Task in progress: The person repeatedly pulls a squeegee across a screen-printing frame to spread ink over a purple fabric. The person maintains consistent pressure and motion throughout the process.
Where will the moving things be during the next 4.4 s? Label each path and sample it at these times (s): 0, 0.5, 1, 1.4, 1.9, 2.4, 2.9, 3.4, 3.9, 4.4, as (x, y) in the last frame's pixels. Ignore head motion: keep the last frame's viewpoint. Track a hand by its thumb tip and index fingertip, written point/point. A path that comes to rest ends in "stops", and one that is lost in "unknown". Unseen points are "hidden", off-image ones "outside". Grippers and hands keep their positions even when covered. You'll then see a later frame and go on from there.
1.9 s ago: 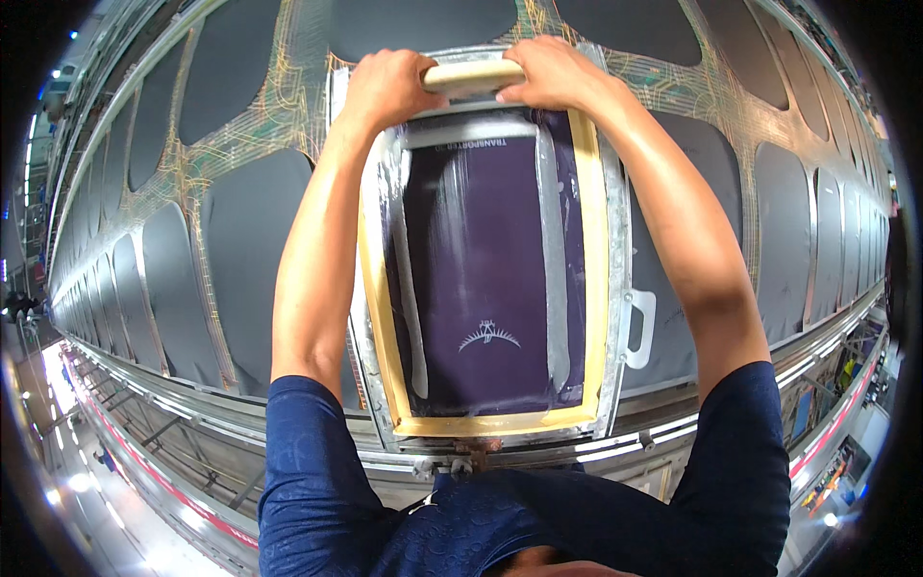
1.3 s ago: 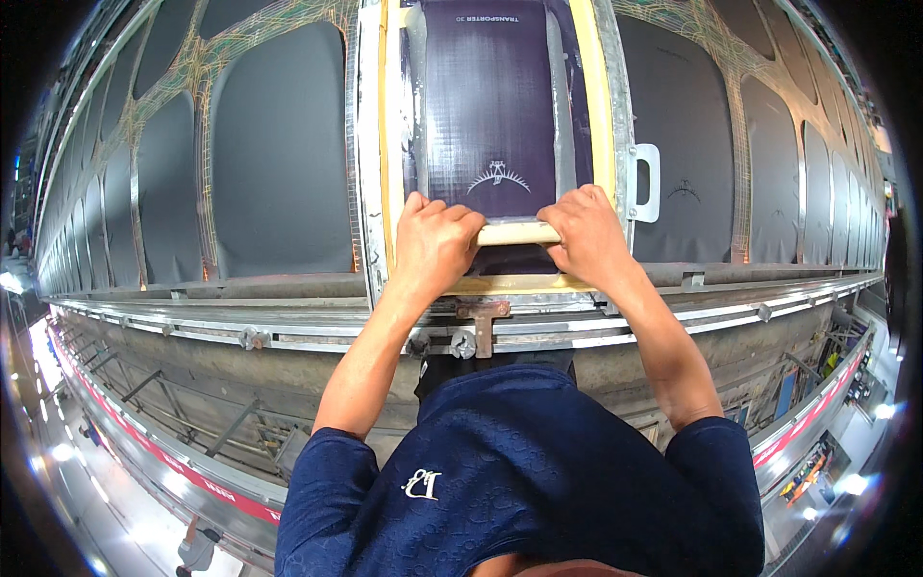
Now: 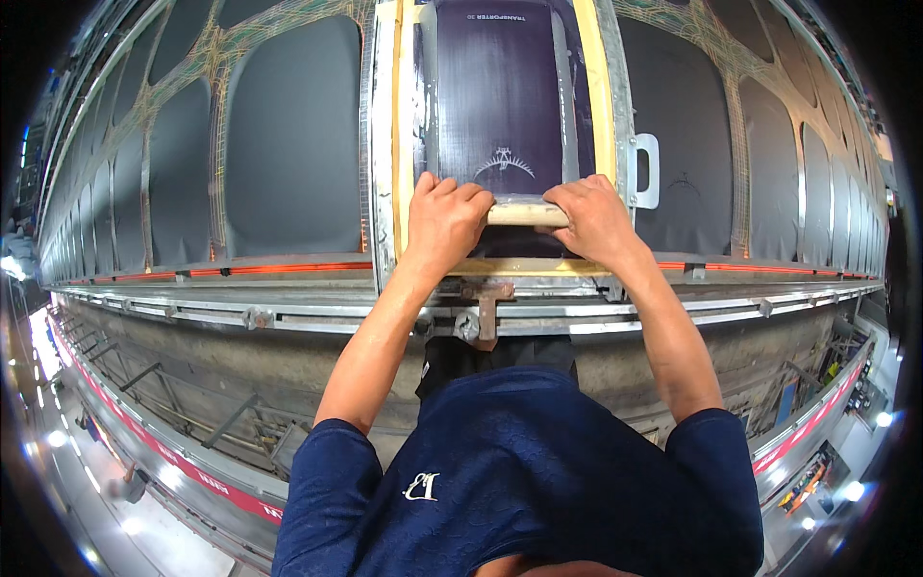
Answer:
wooden-handled squeegee: (519, 215) (514, 221) (303, 251) (300, 250) (294, 24) (292, 79) (289, 160) (307, 11) (295, 217) (301, 238)
metal screen-printing frame with purple mesh: (500, 113) (506, 115) (324, 119) (324, 130) (311, 135) (311, 135) (311, 135) (311, 135) (311, 135) (339, 130)
left hand: (476, 210)/(481, 200) (470, 223)/(477, 215) (276, 265)/(276, 247) (271, 250)/(276, 237) (275, 49)/(275, 34) (274, 100)/(275, 86) (269, 170)/(266, 162) (287, 33)/(285, 17) (270, 220)/(272, 215) (274, 244)/(277, 233)
right hand: (554, 218)/(551, 196) (656, 123)/(657, 136) (430, 109)/(445, 118) (419, 122)/(434, 129) (305, 26)/(322, 3) (318, 85)/(323, 72) (323, 157)/(321, 145) (328, 15)/(338, 1) (326, 218)/(325, 204) (432, 118)/(448, 129)

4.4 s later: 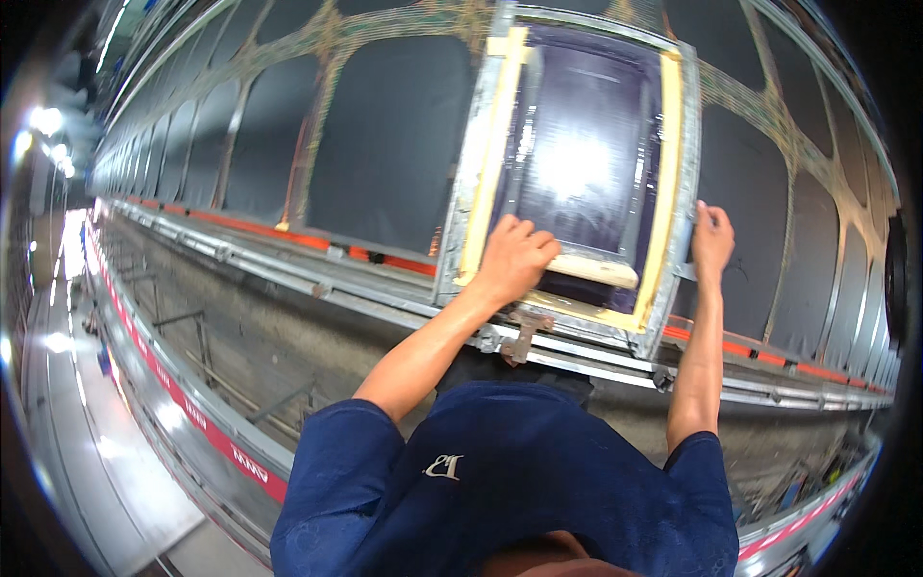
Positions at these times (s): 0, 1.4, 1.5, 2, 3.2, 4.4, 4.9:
wooden-handled squeegee: (580, 267) (409, 65) (407, 37) (406, 70) (415, 40) (318, 214) (259, 225)
metal screen-printing frame with purple mesh: (580, 162) (410, 143) (410, 143) (410, 143) (410, 143) (354, 120) (296, 124)
left hand: (534, 260)/(550, 251) (380, 71)/(387, 60) (386, 52)/(388, 39) (382, 82)/(386, 69) (394, 53)/(394, 39) (291, 218)/(300, 204) (242, 229)/(247, 217)
right hand: (700, 203)/(702, 214) (443, 56)/(466, 44) (421, 39)/(437, 21) (433, 82)/(439, 70) (445, 53)/(452, 47) (420, 141)/(430, 146) (342, 131)/(354, 132)

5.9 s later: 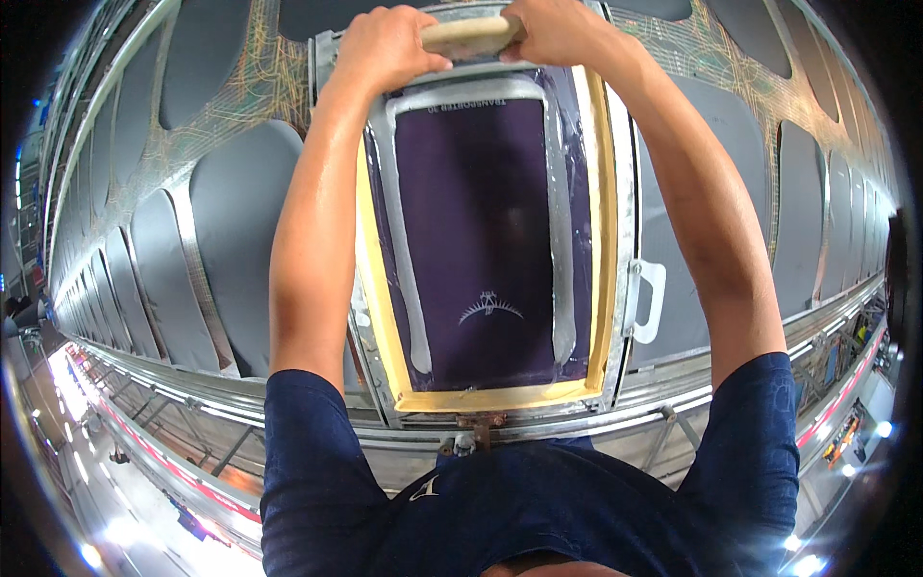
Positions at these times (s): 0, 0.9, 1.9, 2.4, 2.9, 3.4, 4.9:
wooden-handled squeegee: (469, 36) (487, 179) (504, 352) (513, 362) (313, 384) (297, 368) (272, 310)
metal screen-printing frame with purple mesh: (480, 224) (480, 224) (480, 224) (495, 209) (292, 236) (292, 237) (262, 268)
left hand: (447, 69)/(434, 37) (452, 200)/(449, 181) (468, 356)/(475, 344) (462, 366)/(473, 353) (291, 392)/(288, 384) (273, 366)/(273, 364) (255, 315)/(251, 305)
right hand: (517, 45)/(523, 34) (531, 188)/(537, 166) (534, 351)/(536, 331) (666, 217)/(671, 222) (402, 239)/(421, 231) (393, 239)/(415, 233) (297, 313)/(292, 299)

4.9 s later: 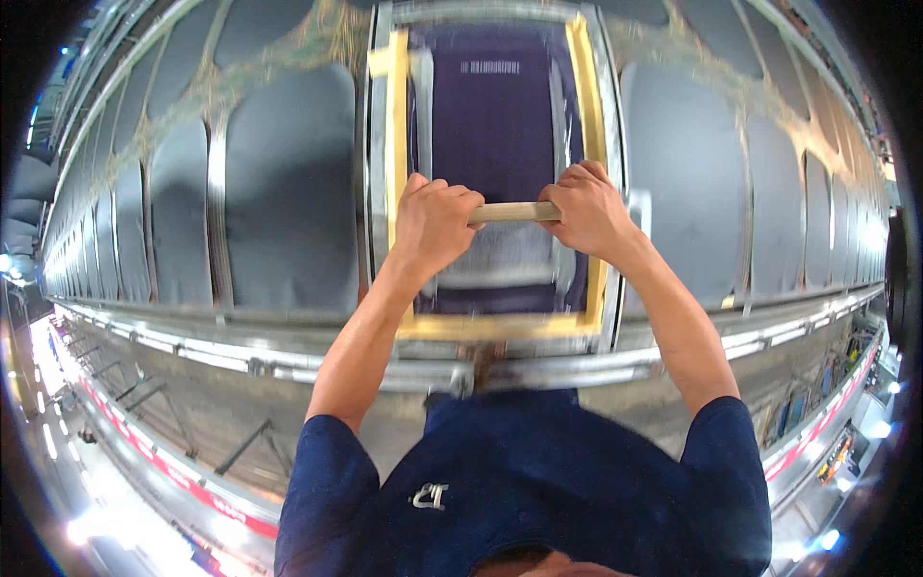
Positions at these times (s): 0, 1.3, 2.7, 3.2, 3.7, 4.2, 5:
wooden-handled squeegee: (509, 213) (515, 277) (287, 229) (292, 57) (295, 204) (284, 140) (292, 192)
metal screen-printing frame with purple mesh: (495, 170) (495, 170) (312, 184) (298, 185) stops
left hand: (474, 219)/(475, 205) (467, 284)/(479, 270) (260, 230)/(264, 218) (272, 77)/(273, 64) (273, 213)/(268, 209) (264, 155)/(260, 147) (273, 206)/(267, 194)
right hand: (543, 219)/(546, 202) (597, 192)/(614, 177) (408, 180)/(430, 174) (306, 66)/(318, 48) (327, 207)/(324, 192) (312, 142)/(315, 128) (320, 198)/(319, 179)

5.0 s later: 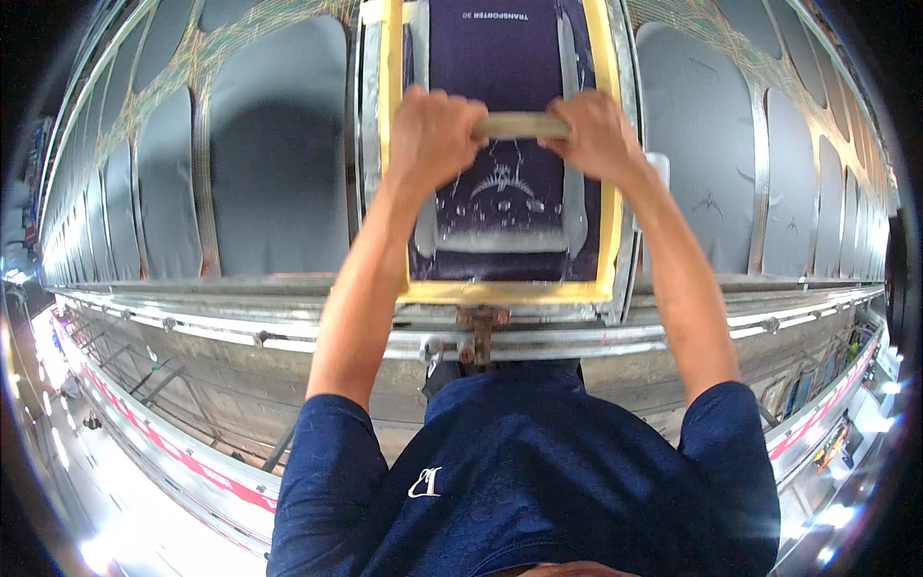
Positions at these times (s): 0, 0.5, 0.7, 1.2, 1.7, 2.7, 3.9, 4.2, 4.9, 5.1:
wooden-handled squeegee: (516, 127) (523, 246) (518, 248) (280, 256) (275, 251) (249, 214) (210, 200) (228, 208) (239, 124) (230, 98)
metal screen-printing frame with purple mesh: (500, 123) (505, 119) (517, 119) (292, 139) (292, 142) (286, 146) stops
left hand: (485, 140)/(478, 123) (473, 244)/(484, 237) (471, 253)/(477, 238) (254, 261)/(254, 251) (254, 256)/(254, 243) (226, 204)/(238, 192) (220, 226)/(210, 229) (238, 235)/(232, 236) (242, 151)/(235, 151) (230, 132)/(226, 130)
right hand: (549, 142)/(555, 121) (649, 137)/(654, 140) (667, 130)/(669, 132) (417, 119)/(432, 126) (419, 133)/(435, 128) (510, 296)/(515, 292) (503, 291)/(504, 285) (500, 294)/(501, 288) (511, 297)/(511, 291) (513, 302)/(515, 297)

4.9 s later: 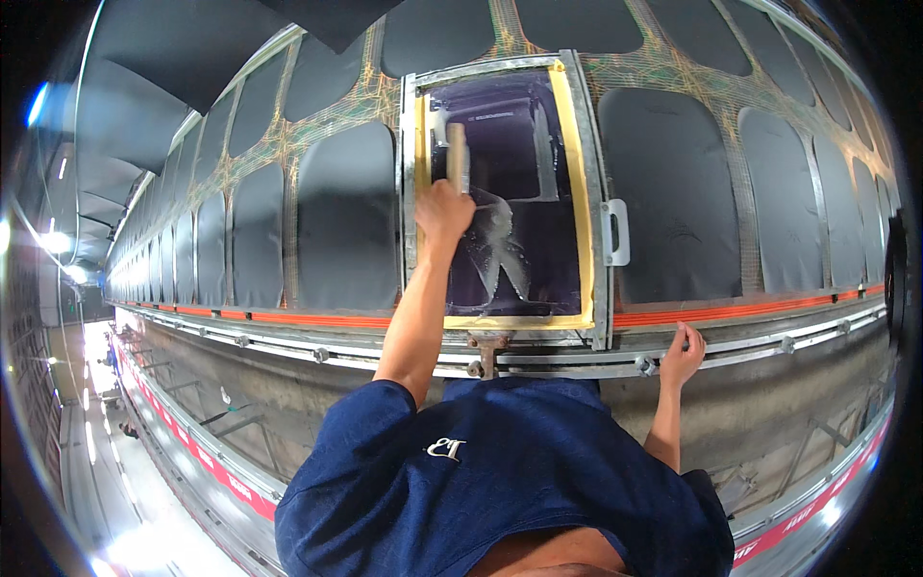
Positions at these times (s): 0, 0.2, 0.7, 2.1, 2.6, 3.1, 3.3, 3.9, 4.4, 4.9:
wooden-handled squeegee: (457, 169) (452, 143) (485, 137) (509, 278) (499, 97) (504, 156) (509, 263) (514, 282) (366, 296) (346, 300)
metal screen-printing frame with purple mesh: (500, 198) (500, 198) (500, 198) (500, 198) (500, 198) (500, 198) (500, 198) (528, 193) (386, 198) (376, 212)
left hand: (460, 193)/(446, 193) (452, 173)/(441, 172) (472, 163)/(463, 160) (479, 286)/(477, 276) (475, 110)/(466, 101) (483, 169)/(474, 160) (476, 265)/(477, 256) (479, 287)/(475, 284) (340, 306)/(340, 295) (324, 299)/(325, 292)
right hand: (682, 326)/(678, 324) (682, 331)/(681, 328) (676, 253)/(679, 244) (547, 282)/(546, 269) (525, 107)/(530, 94) (532, 163)/(537, 151) (543, 267)/(544, 250) (635, 180)/(643, 190) (461, 194)/(475, 203) (444, 205)/(457, 212)

